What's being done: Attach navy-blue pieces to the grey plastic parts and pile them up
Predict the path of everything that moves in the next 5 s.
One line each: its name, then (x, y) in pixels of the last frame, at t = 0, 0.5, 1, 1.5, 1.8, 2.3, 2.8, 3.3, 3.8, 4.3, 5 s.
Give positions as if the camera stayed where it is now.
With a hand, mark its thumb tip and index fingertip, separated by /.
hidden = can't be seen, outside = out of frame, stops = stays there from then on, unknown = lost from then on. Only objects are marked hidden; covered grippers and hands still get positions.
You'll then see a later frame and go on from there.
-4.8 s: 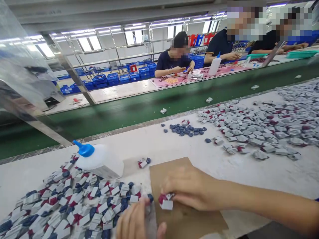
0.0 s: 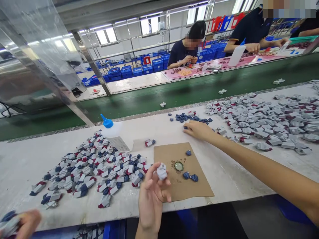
grey plastic part with maroon end: hidden (156, 176) (152, 176) (154, 178) (158, 180) (160, 187) (157, 184) (151, 179) (156, 183) hidden hidden
grey plastic part with maroon end: (222, 92) (222, 92) (222, 92) (222, 92) (222, 92) (222, 92) (222, 92) (222, 92) (222, 92) (222, 92) (163, 101)
small navy-blue piece: hidden hidden (179, 166) (176, 161) (167, 172) (161, 181) (166, 168) (166, 175) (162, 179) hidden hidden
right hand: (186, 129)/(185, 127) (186, 127)/(184, 128) (183, 164)/(175, 161) (179, 164)/(175, 163) (170, 175)/(166, 169) (169, 182)/(159, 180) (172, 172)/(166, 168) (170, 181)/(167, 175) (165, 182)/(161, 179) (150, 143)/(149, 142) (162, 103)/(162, 100)

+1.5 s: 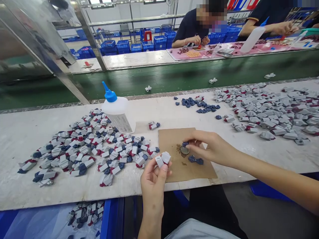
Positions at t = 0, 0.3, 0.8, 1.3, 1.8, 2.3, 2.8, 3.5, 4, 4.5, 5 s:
grey plastic part with maroon end: (162, 159) (168, 162) (172, 169) (168, 166) (161, 160) (168, 165) hidden hidden hidden hidden hidden
grey plastic part with maroon end: (213, 80) (213, 80) (213, 80) (213, 80) (213, 80) (213, 80) (213, 80) (169, 81) (185, 139) (190, 141) (159, 144)
small navy-blue piece: (185, 144) (182, 154) (177, 162) (185, 149) (183, 157) (178, 160) hidden hidden hidden hidden hidden
left hand: (167, 162)/(162, 155) (172, 165)/(167, 157) (176, 172)/(177, 161) (170, 171)/(171, 159) (164, 163)/(151, 153) (168, 167)/(161, 157) (149, 152)/(146, 139) (148, 150)/(147, 136) (180, 144)/(179, 137) (172, 153)/(165, 151) (151, 155)/(149, 155)
right hand: (189, 147)/(183, 146) (186, 157)/(181, 151) (186, 164)/(176, 161) (191, 153)/(185, 149) (188, 163)/(185, 156) (180, 164)/(176, 161) (156, 124)/(154, 124) (167, 84)/(168, 81) (187, 154)/(178, 137) (198, 107)/(195, 107) (200, 112)/(195, 112)

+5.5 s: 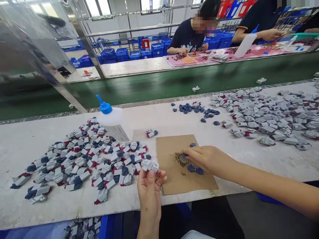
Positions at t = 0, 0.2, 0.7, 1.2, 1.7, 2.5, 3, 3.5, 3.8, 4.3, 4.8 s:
grey plastic part with maroon end: (150, 166) (150, 166) (166, 168) (170, 172) (169, 168) hidden hidden hidden hidden hidden hidden
grey plastic part with maroon end: (196, 88) (196, 88) (196, 88) (196, 88) (196, 88) (162, 91) (173, 124) (170, 158) (161, 166) (163, 173) (168, 175)
small navy-blue piece: (185, 155) (183, 158) (184, 156) (180, 165) (175, 167) hidden hidden hidden hidden hidden hidden
left hand: (152, 169)/(152, 170) (154, 168)/(154, 169) (170, 170)/(166, 164) (177, 174)/(170, 169) (174, 170)/(171, 170) unknown
right hand: (192, 155)/(181, 153) (188, 156)/(182, 157) (185, 156)/(182, 152) (183, 167)/(181, 164) (176, 168)/(177, 170) (160, 94)/(161, 92) (172, 134)/(165, 124) (183, 117)/(181, 112) (181, 110)/(181, 109) (180, 115)/(179, 117) (190, 158)/(180, 158)

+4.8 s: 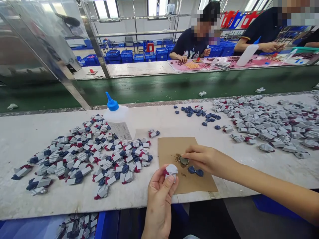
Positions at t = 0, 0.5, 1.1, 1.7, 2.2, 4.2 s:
grey plastic part with maroon end: (171, 171) (166, 175) (166, 171) (173, 180) (173, 178) hidden
grey plastic part with maroon end: (202, 94) (202, 94) (202, 94) (202, 94) (202, 94) (171, 130)
small navy-blue piece: hidden hidden (184, 162) (182, 169) (180, 175) hidden
left hand: (171, 174)/(166, 166) (170, 177)/(164, 170) (172, 173)/(166, 169) (181, 181)/(173, 178) (179, 179)/(173, 177) (168, 140)/(168, 135)
right hand: (192, 158)/(182, 158) (188, 157)/(184, 159) (188, 160)/(183, 161) (186, 173)/(180, 168) (183, 176)/(185, 179) (176, 140)/(169, 139)

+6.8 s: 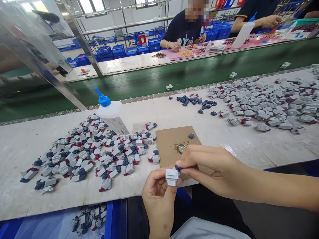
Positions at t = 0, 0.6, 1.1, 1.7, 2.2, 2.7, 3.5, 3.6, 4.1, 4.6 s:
grey plastic part with maroon end: (172, 177) (167, 168) hidden hidden hidden hidden hidden hidden hidden hidden
grey plastic part with maroon end: (169, 86) (169, 86) (169, 86) (145, 89) (161, 129) (149, 129) (148, 169) (149, 171) (149, 168) (177, 163)
small navy-blue piece: hidden hidden hidden hidden hidden (171, 96) (177, 117) (179, 120) (187, 146) (186, 145)
left hand: (178, 176)/(172, 173) (173, 171)/(168, 170) (142, 160)/(139, 148) (143, 161)/(134, 147) (166, 143)/(161, 137) (154, 145)/(152, 146) (154, 171)/(153, 166) (155, 172)/(154, 167) (155, 170)/(154, 168) (180, 167)/(178, 161)
right hand: (185, 170)/(181, 174) (175, 166)/(178, 169) (142, 131)/(138, 128) (148, 99)/(144, 91) (173, 144)/(157, 133) (170, 99)/(169, 99) (185, 144)/(183, 145) (186, 146)/(186, 149) (188, 145)/(182, 145) (190, 143)/(186, 145)

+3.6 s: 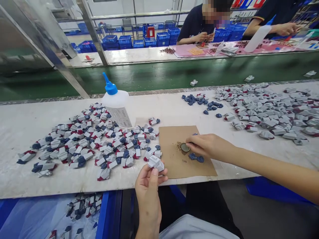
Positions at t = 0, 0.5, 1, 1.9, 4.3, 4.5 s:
grey plastic part with maroon end: (156, 163) (155, 160) (181, 159) (183, 156) hidden hidden
grey plastic part with maroon end: (193, 83) (193, 83) (193, 83) (193, 83) (145, 87) (159, 110)
small navy-blue piece: (183, 118) (191, 144) (188, 143) (192, 152) hidden hidden
left hand: (157, 166)/(155, 161) (156, 164)/(155, 162) (181, 164)/(180, 158) (181, 162)/(179, 156) unknown
right hand: (189, 144)/(188, 147) (192, 143)/(185, 143) (193, 142)/(188, 143) (194, 156)/(190, 149) (148, 88)/(146, 85) (165, 109)/(157, 109)

